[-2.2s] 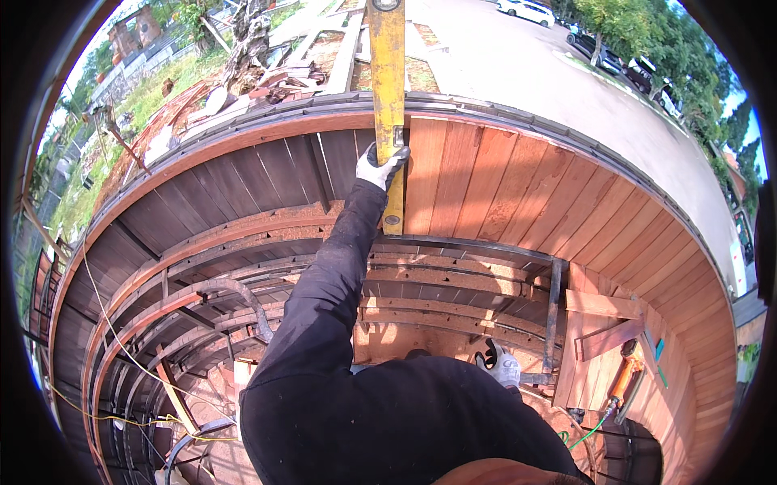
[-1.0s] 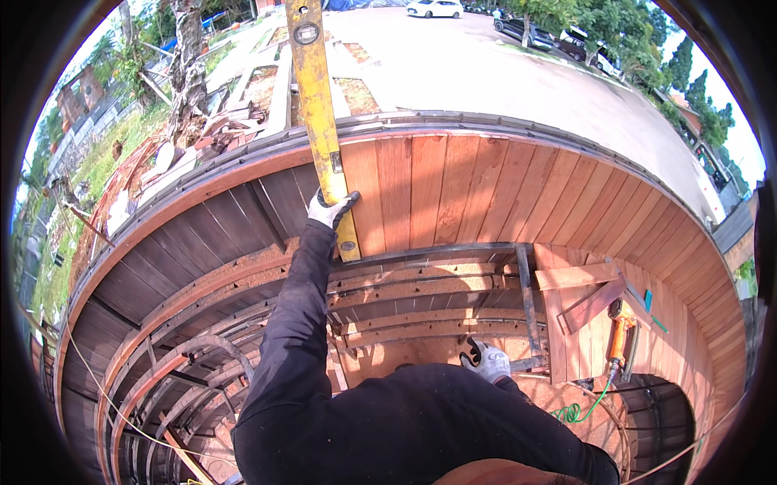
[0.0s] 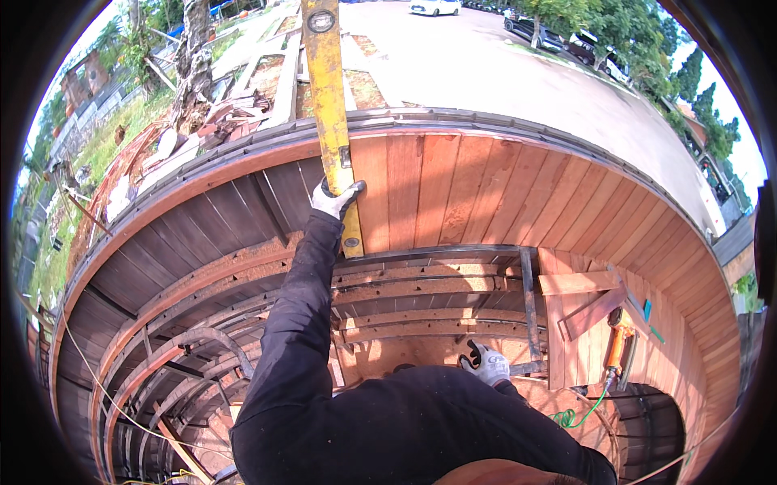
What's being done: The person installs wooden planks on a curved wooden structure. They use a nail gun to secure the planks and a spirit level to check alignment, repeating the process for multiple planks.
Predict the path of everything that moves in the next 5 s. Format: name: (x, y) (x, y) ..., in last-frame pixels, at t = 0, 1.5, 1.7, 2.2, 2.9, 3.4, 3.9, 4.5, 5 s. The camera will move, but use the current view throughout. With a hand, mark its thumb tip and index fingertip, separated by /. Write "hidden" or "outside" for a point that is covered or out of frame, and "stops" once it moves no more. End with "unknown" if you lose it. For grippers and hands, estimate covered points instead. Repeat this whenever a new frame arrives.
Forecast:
yellow spirit level: (331, 121) (338, 129) (341, 127) (341, 123) (339, 139) (341, 123) stops
right hand: (462, 361)/(473, 344) (464, 364)/(473, 349) (465, 363)/(474, 347) (465, 360)/(475, 345) (465, 359)/(475, 343) (465, 358)/(475, 343) (464, 351)/(471, 336) (389, 155)/(387, 112) (383, 164)/(377, 126)

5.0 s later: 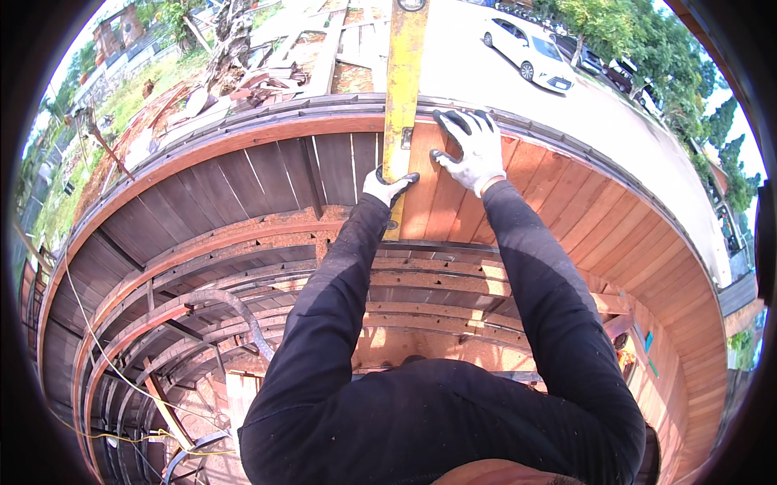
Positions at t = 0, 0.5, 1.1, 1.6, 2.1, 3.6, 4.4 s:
yellow spirit level: (401, 104) (399, 104) (398, 104) (391, 102) (388, 101) (371, 97) (365, 90)
left hand: (413, 178)/(405, 167) (412, 177)/(402, 166) (412, 176)/(402, 166) (408, 177)/(399, 167) (405, 178)/(396, 167) (394, 176)/(384, 165) (390, 175)/(382, 166)

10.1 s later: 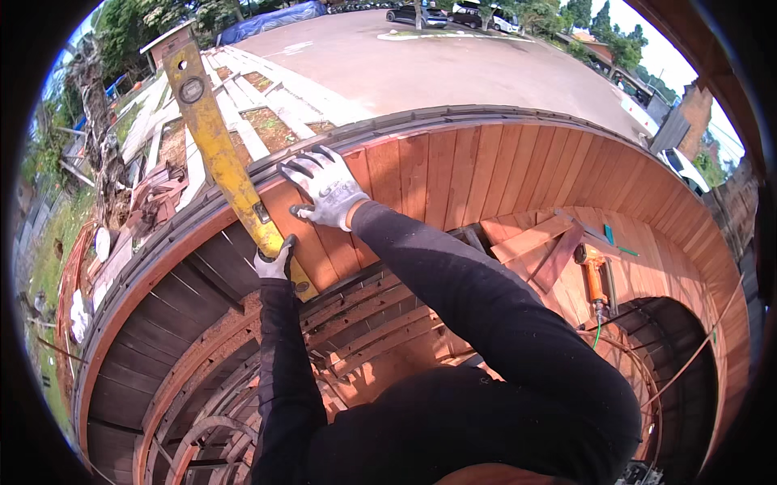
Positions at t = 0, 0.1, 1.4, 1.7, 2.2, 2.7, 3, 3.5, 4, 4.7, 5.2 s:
yellow spirit level: (234, 179) (229, 188) (242, 185) (245, 200) (236, 199) (237, 196) (238, 196) (231, 193) (224, 184) stops
left hand: (272, 260)/(260, 254) (279, 255)/(266, 248) (287, 241)/(276, 234) (288, 240)/(277, 235) (284, 242)/(275, 235) (287, 241)/(274, 234) (288, 240)/(275, 233) (303, 267)/(289, 264) (302, 271)/(291, 271) stops
right hand: (293, 209)/(285, 165) (289, 215)/(277, 173) (287, 207)/(272, 163) (285, 205)/(271, 162) (284, 206)/(270, 158) (283, 207)/(271, 157) (284, 206)/(270, 160) (283, 209)/(269, 172) stops

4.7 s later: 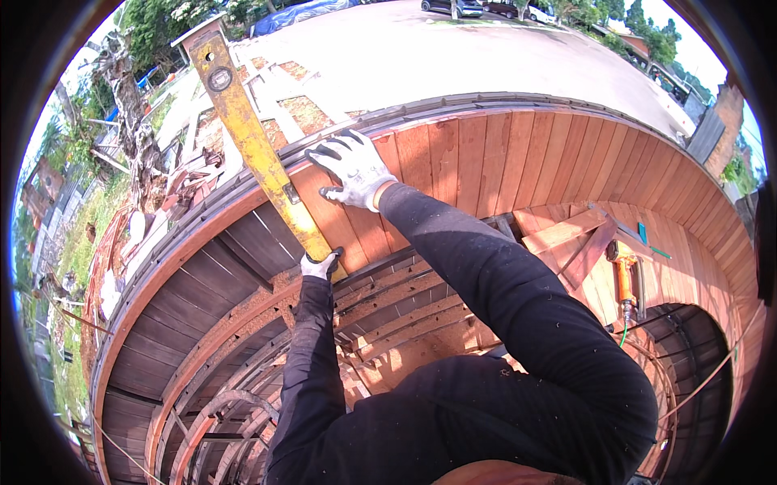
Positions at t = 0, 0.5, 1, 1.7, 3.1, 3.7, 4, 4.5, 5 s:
yellow spirit level: (263, 164) (263, 164) (263, 163) (274, 162) (279, 174) (282, 169) (282, 162) stops

